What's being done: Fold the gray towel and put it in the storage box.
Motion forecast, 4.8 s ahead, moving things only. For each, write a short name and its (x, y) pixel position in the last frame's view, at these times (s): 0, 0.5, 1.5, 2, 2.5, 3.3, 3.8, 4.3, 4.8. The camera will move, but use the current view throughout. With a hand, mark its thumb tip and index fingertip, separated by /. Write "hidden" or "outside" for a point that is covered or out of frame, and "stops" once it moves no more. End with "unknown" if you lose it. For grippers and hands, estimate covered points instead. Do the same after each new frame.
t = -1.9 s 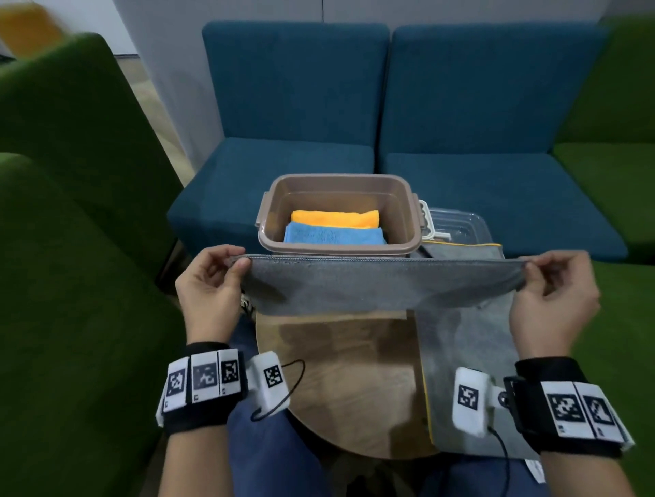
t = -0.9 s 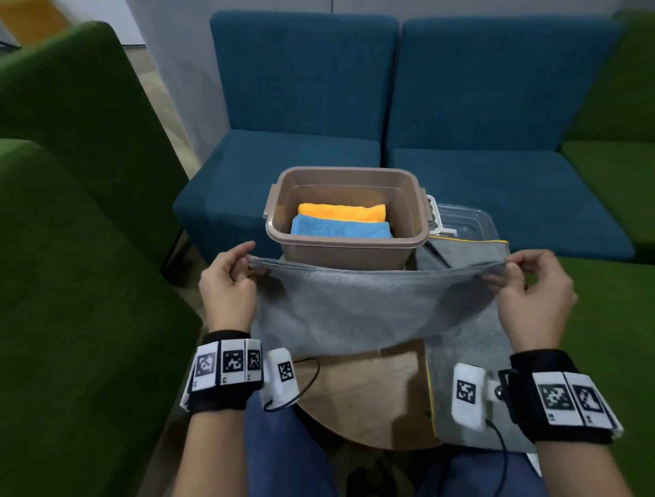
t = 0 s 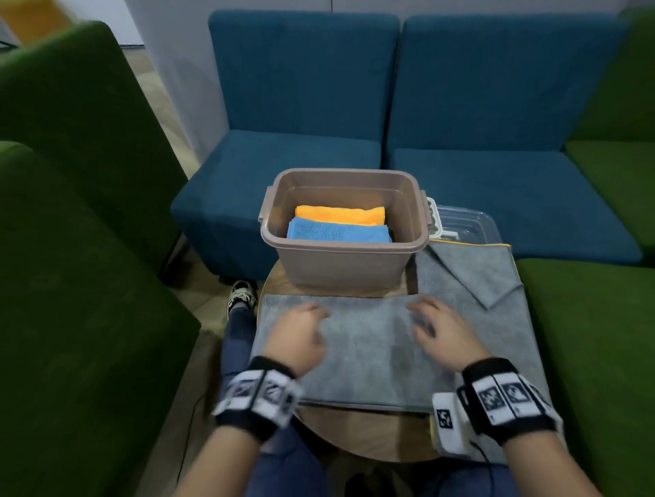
gray towel: (363, 350) (363, 350) (356, 349) (372, 348) (378, 349) (313, 339) (315, 334) (320, 342) (320, 342)
left hand: (313, 331)/(330, 311) (370, 352)/(344, 295) (423, 378)/(396, 317) (392, 363)/(360, 302) (352, 346)/(320, 302) (265, 334)/(262, 307) (277, 326)/(264, 308) (296, 334)/(290, 290) (320, 389)/(302, 309)
right hand: (414, 325)/(408, 308) (410, 336)/(410, 304) (444, 333)/(457, 345) (461, 319)/(464, 325) (463, 334)/(471, 336) (294, 318)/(298, 313) (275, 340)/(275, 336) (305, 342)/(309, 311) (354, 340)/(377, 310)

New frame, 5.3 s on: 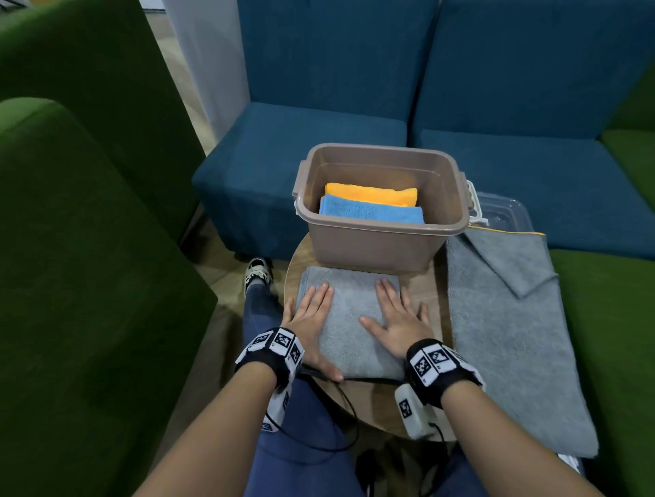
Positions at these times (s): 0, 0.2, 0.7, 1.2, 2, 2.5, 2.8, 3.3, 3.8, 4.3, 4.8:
gray towel: (349, 322) (349, 322) (349, 322) (354, 321) (392, 287) (403, 305) (395, 292) (378, 286) (354, 333) (357, 332) (363, 335)
left hand: (344, 380)/(332, 288) (353, 358)/(332, 287) (337, 370)/(330, 288) (326, 325)/(307, 309) (360, 277)/(372, 273) (348, 282)/(348, 279) (335, 251)/(341, 244) (324, 263)/(325, 273) (309, 304)/(304, 313) (318, 291)/(306, 296) (318, 294)/(306, 295)
right hand: (361, 315)/(378, 281) (365, 318)/(382, 284) (356, 320)/(364, 282) (363, 329)/(373, 282) (398, 303)/(423, 287) (425, 282)/(440, 288) (426, 276)/(424, 258) (420, 298)/(411, 291) (389, 322)/(391, 330) (395, 321)/(400, 321) (317, 323)/(322, 292)

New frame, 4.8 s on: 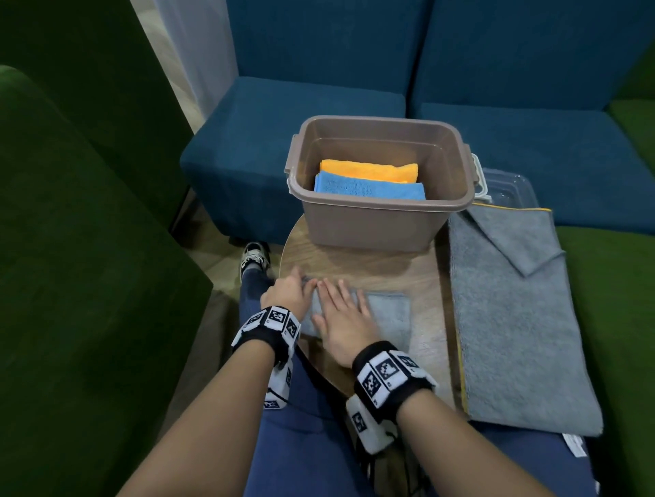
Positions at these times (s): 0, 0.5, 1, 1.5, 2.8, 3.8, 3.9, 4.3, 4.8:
gray towel: (368, 316) (368, 316) (368, 316) (368, 316) (360, 279) (381, 176) (383, 179) (369, 182) (372, 191)
left hand: (314, 277)/(301, 279) (308, 278)/(302, 262) (337, 328)/(331, 284) (346, 360)/(335, 284) (314, 247)/(313, 247) (323, 174)/(324, 165) (332, 175)/(324, 169) (326, 179)/(322, 172) (374, 181)/(339, 194)
right hand: (314, 308)/(318, 275) (370, 315)/(372, 284) (368, 313)/(372, 282) (370, 326)/(377, 291) (405, 276)/(406, 266) (440, 181)/(430, 181) (433, 182)/(428, 183) (404, 194)/(398, 187) (401, 205)/(396, 177)

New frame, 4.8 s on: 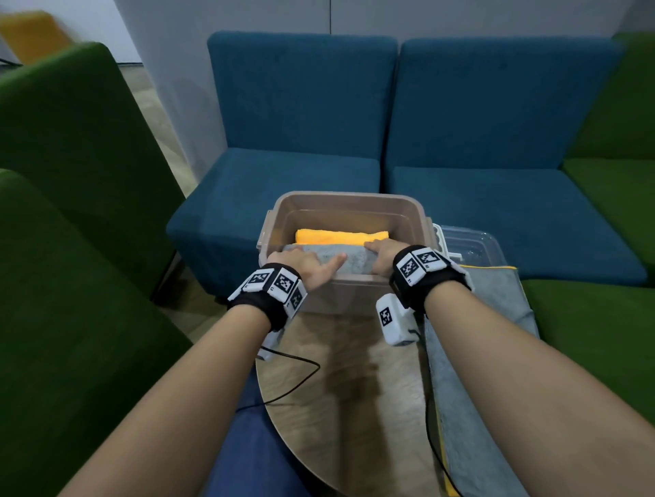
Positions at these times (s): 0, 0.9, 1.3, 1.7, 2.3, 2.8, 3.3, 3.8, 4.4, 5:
gray towel: (471, 374) (471, 374) (471, 374) (471, 374) (471, 374) (506, 382) (498, 384) (396, 367) (379, 366) (371, 371)
left hand: (342, 252)/(314, 261) (328, 247)/(309, 266) (337, 247)/(326, 253) (416, 354)/(418, 342) (448, 372)/(421, 313) (446, 371)/(440, 312) (437, 354)/(433, 342) (333, 345)/(339, 342) (306, 397)/(309, 397) (263, 388)/(268, 390)
right hand: (372, 271)/(367, 242) (361, 251)/(371, 273) (435, 291)/(438, 289) (461, 340)/(451, 334) (480, 293)/(477, 267) (488, 289)/(478, 274) (485, 296)/(487, 288) (471, 347)/(484, 335) (458, 429)/(465, 368) (477, 393)/(478, 393)

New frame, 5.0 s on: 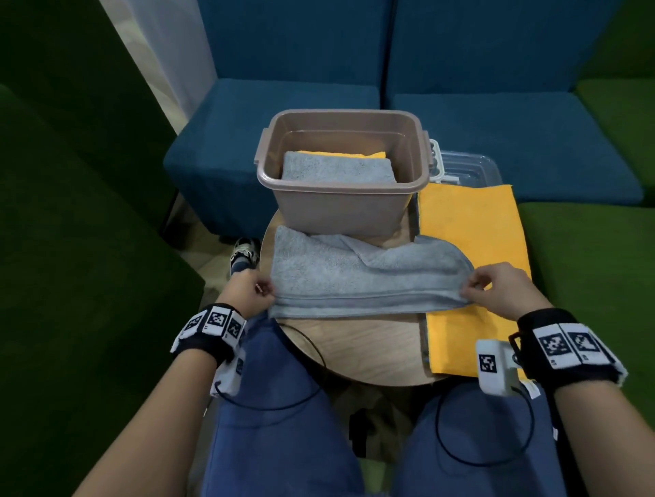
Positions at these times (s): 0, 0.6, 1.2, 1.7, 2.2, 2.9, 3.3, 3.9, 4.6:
gray towel: (366, 275) (366, 277) (370, 275) (375, 252) (370, 238) (374, 247) (373, 297) (373, 300) (399, 293)
left hand: (269, 298)/(273, 299) (281, 305)/(285, 304) (274, 323)/(281, 310) (241, 240)/(248, 232) (222, 202)/(231, 198) (248, 260)/(262, 254) (264, 314)/(270, 311) (389, 290)/(376, 253) (387, 300)/(373, 259)
right hand: (464, 294)/(464, 293) (463, 280)/(454, 284) (470, 321)/(459, 302) (502, 235)/(499, 219) (507, 202)/(504, 199) (496, 247)/(498, 255) (463, 302)/(475, 310) (416, 288)/(423, 258) (476, 259)/(485, 274)

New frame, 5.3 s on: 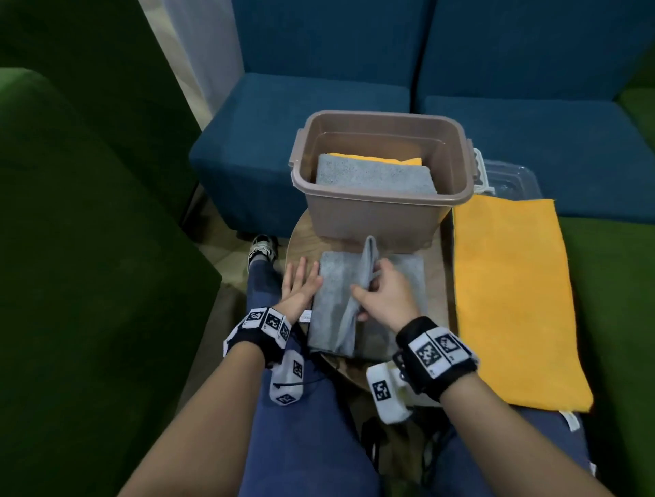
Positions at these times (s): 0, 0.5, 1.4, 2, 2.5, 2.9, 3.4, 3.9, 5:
gray towel: (366, 302) (371, 291) (368, 303) (368, 303) (370, 315) (372, 318) (363, 316) (358, 323) (374, 325)
left hand: (327, 273)/(319, 261) (322, 273)/(322, 261) (325, 289)/(313, 250) (366, 312)/(354, 255) (348, 303)/(321, 285) (348, 304)/(347, 272) (334, 285)/(328, 289) (343, 294)/(326, 290) (329, 322)/(325, 322)
right hand: (352, 287)/(364, 273) (324, 281)/(333, 276) (389, 284)/(397, 258) (385, 285)/(396, 258) (410, 319)/(426, 319) (388, 275)/(391, 264) (374, 268)/(376, 258) (359, 279)/(371, 269) (413, 355)/(409, 344)

